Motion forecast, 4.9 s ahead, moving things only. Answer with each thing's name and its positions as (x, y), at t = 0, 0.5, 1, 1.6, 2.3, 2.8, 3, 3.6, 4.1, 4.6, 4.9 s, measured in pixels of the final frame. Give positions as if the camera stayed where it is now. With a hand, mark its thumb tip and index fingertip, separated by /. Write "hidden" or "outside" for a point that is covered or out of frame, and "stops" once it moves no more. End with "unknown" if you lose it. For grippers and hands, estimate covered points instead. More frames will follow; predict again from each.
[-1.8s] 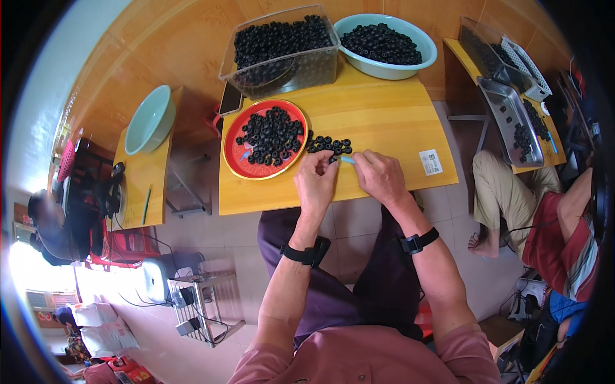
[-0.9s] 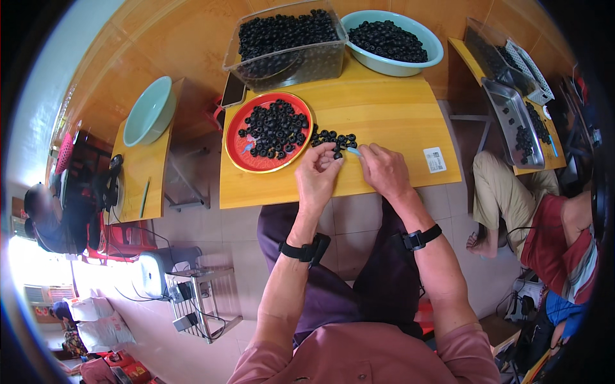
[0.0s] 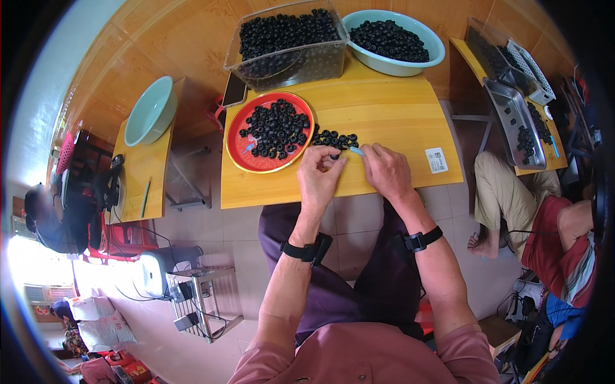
small black ring part: hidden hidden hidden hidden hidden (327, 160) (330, 153) (339, 156) (339, 156) (336, 155) (327, 157)

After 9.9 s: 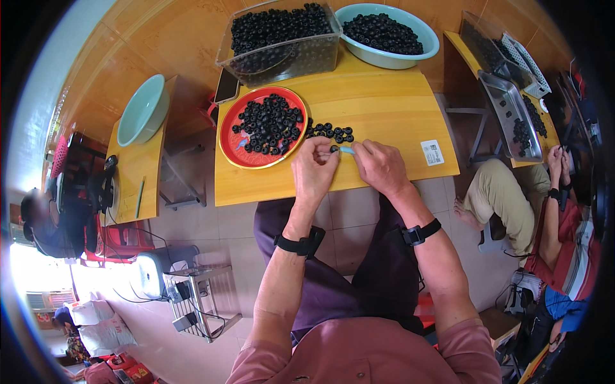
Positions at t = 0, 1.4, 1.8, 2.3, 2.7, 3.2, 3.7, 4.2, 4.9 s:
small light-blue tool: (347, 150) (353, 137) (354, 138) (355, 139) (356, 138) (349, 149) (348, 149) (352, 143) (354, 140)
left hand: (337, 152)/(328, 141) (319, 159)/(321, 138) (318, 159)/(322, 142) (327, 155)/(330, 141) (331, 153)/(328, 143) (338, 150)/(332, 137) (339, 151)/(332, 136) (336, 149)/(326, 136) (286, 139)/(284, 128)

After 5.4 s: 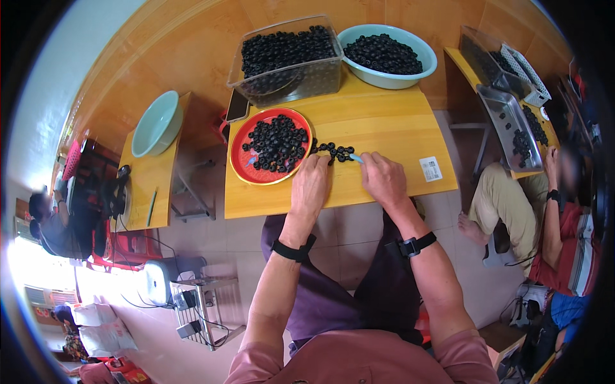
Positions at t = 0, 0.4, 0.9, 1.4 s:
left hand: (325, 170)/(326, 157) (331, 169)/(325, 159) (338, 166)/(332, 153) (342, 168)/(334, 155)

